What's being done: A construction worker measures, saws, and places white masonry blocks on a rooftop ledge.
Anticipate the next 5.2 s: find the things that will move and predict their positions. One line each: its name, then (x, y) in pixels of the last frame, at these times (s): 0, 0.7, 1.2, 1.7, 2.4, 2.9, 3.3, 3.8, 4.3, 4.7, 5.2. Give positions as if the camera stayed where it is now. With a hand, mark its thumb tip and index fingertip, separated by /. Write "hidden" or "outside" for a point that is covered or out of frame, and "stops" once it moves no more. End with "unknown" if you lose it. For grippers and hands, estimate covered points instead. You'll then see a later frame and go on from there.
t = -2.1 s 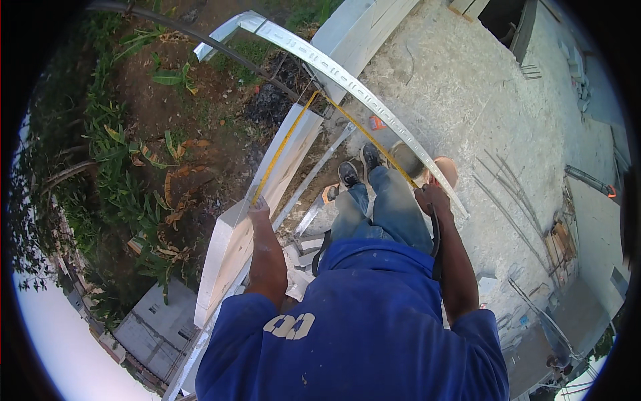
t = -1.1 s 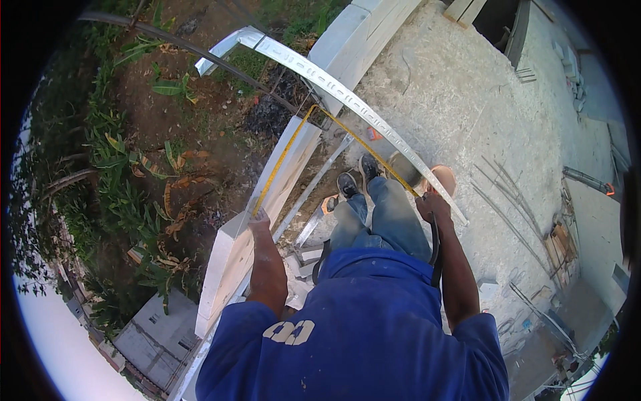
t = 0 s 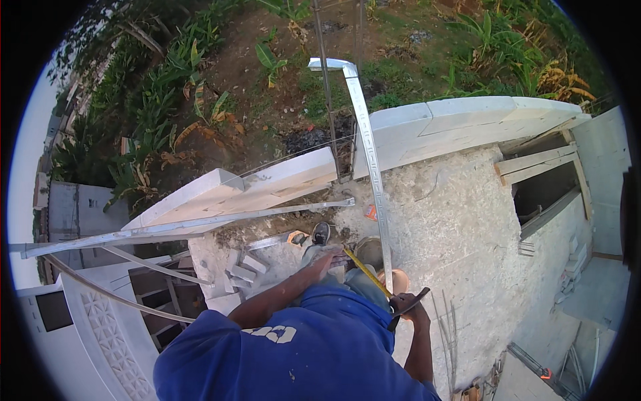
orange and black tape measure with yellow blade: (399, 304) (353, 288) (325, 322) (333, 366) (363, 399) outside (312, 385) (305, 387) (304, 385) (303, 388) (291, 390)
claw hammer with yellow handle: hidden (275, 358) (275, 358) (275, 358) (275, 358) (275, 358) (275, 350) (268, 321) hidden hidden hidden
left hand: (339, 246)/(344, 247) (336, 269)/(337, 259) (316, 318)/(324, 312) (323, 360)/(329, 356) (350, 394)/(355, 389) outside/(352, 398) (303, 386)/(307, 382) (294, 387)/(299, 384) (291, 384)/(296, 382) (293, 387)/(297, 386) (282, 384)/(284, 383)
right hand: (393, 306)/(393, 304) (347, 273)/(351, 275) (307, 299)/(311, 300) (296, 314)/(301, 310) (359, 345)/(367, 333) (335, 361)/(341, 355) (290, 347)/(296, 340) (289, 312)/(295, 308) (339, 249)/(337, 245) (256, 293)/(252, 288) (248, 357)/(246, 355)

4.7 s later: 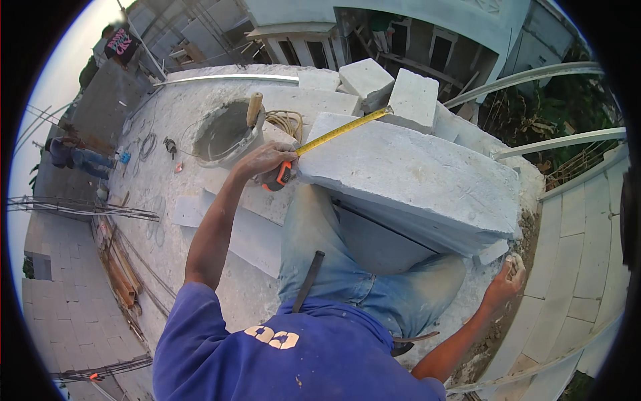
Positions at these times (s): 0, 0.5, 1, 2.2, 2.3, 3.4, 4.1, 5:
orange and black tape measure with yellow blade: (279, 174) (292, 151) (291, 129) (294, 130) (294, 130) (299, 128) (301, 126) (274, 168)
left hand: (295, 157)/(290, 164) (319, 143)/(315, 147) (319, 121)/(314, 124) (317, 116)/(319, 116) (317, 116)/(320, 116) (318, 115)/(323, 115) (320, 113)/(324, 113) (296, 145)/(299, 148)
right hand: (505, 260)/(511, 258) (432, 140)/(431, 137) (503, 161)/(505, 166) (484, 160)/(489, 146) (484, 160)/(488, 145) (482, 160)/(485, 157) (478, 158)/(482, 155) (472, 199)/(475, 195)

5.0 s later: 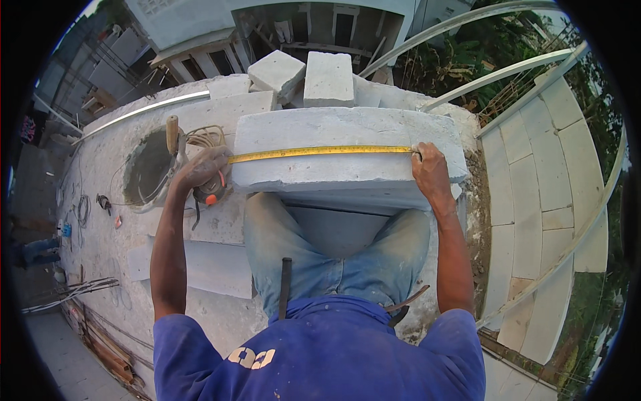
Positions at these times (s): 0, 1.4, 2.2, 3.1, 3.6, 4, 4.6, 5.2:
orange and black tape measure with yellow blade: (209, 189) (202, 249) (214, 249) stops
large white masonry block: (349, 146) (349, 146) (345, 137) (406, 139) (399, 144) (390, 136) (410, 148) (415, 148)
left hand: (224, 159)/(228, 161) (200, 238)/(192, 237) (231, 142)/(213, 144) (317, 112)/(292, 109) (316, 110)/(295, 104) (301, 100)/(286, 93) (318, 105)/(298, 98) (328, 109)/(297, 104)
right hand: (416, 155)/(418, 151) (381, 314)/(381, 320) (437, 253)/(442, 256) (500, 190)/(486, 188) (419, 255)/(426, 260) (400, 286)/(404, 291) (435, 290)/(444, 286) (454, 259)/(456, 261)

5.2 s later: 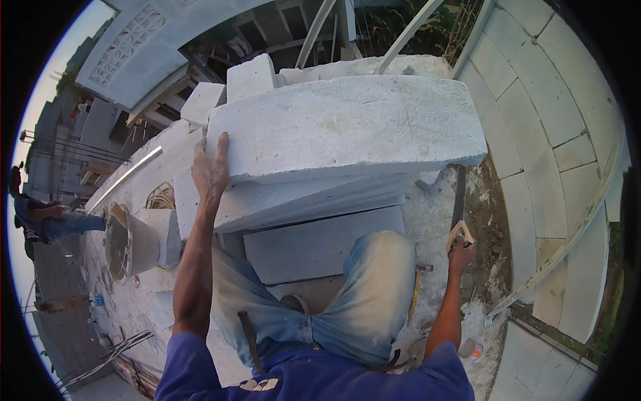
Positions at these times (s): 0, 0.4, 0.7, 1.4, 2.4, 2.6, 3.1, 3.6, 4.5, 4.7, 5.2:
hand saw with orange handle: (460, 226) (558, 203) (447, 28) outside outside outside outside hidden (452, 16) hidden hidden
left hand: (225, 133)/(204, 139) (362, 107)/(325, 88) (362, 122)/(329, 100) (361, 124)/(330, 102) unknown
right hand: (459, 235)/(464, 235) (522, 265)/(514, 266) (434, 160)/(438, 165) (437, 202)/(447, 209) (431, 141)/(438, 156) (422, 206)/(434, 209) (437, 210)/(455, 212) (441, 263)/(449, 264) (412, 175)/(432, 185) (465, 317)/(480, 297) (463, 307)/(476, 290)

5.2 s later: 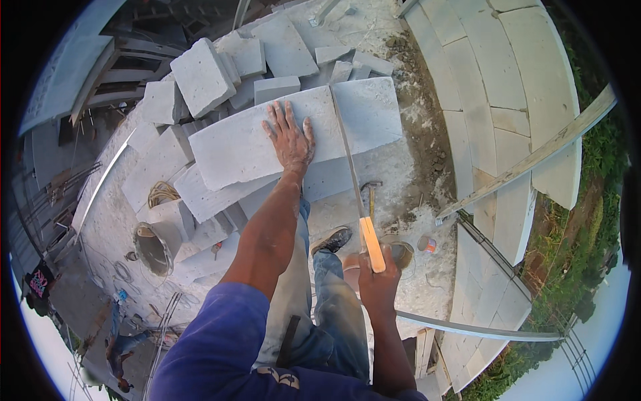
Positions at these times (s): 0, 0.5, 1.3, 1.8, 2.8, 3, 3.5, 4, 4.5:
hand saw with orange handle: (366, 220) (360, 208) (356, 221) (332, 106) (365, 130) (354, 174) (355, 111) (360, 113) (363, 122)
right hand: (361, 255)/(371, 245) (357, 241)/(364, 234) (354, 252)/(362, 241) (317, 124)/(333, 122) (358, 149)/(372, 145) (350, 201)/(358, 202) (352, 127)/(363, 130) (356, 131)/(368, 135) (358, 139)/(370, 141)

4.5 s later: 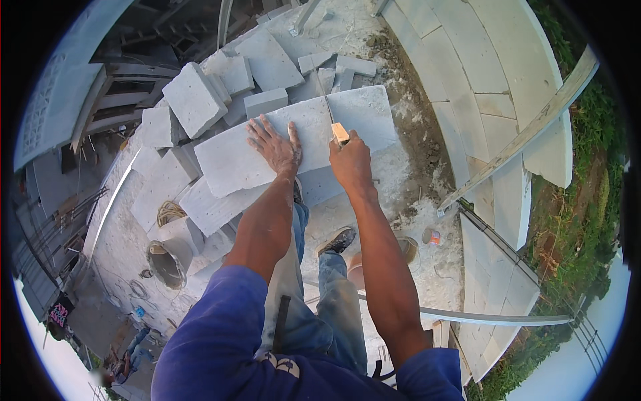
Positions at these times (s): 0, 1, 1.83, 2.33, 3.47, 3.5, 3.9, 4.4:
hand saw with orange handle: (337, 125) (335, 133) (345, 168) (352, 170) (326, 128) (325, 131) (340, 146) (344, 159)
right hand: (334, 143)/(346, 142) (332, 152)/(345, 150) (346, 199)/(353, 195) (357, 199)/(370, 191) (345, 168)/(351, 170) (338, 159)/(346, 162) (339, 165)/(349, 167) (342, 182)/(352, 184)

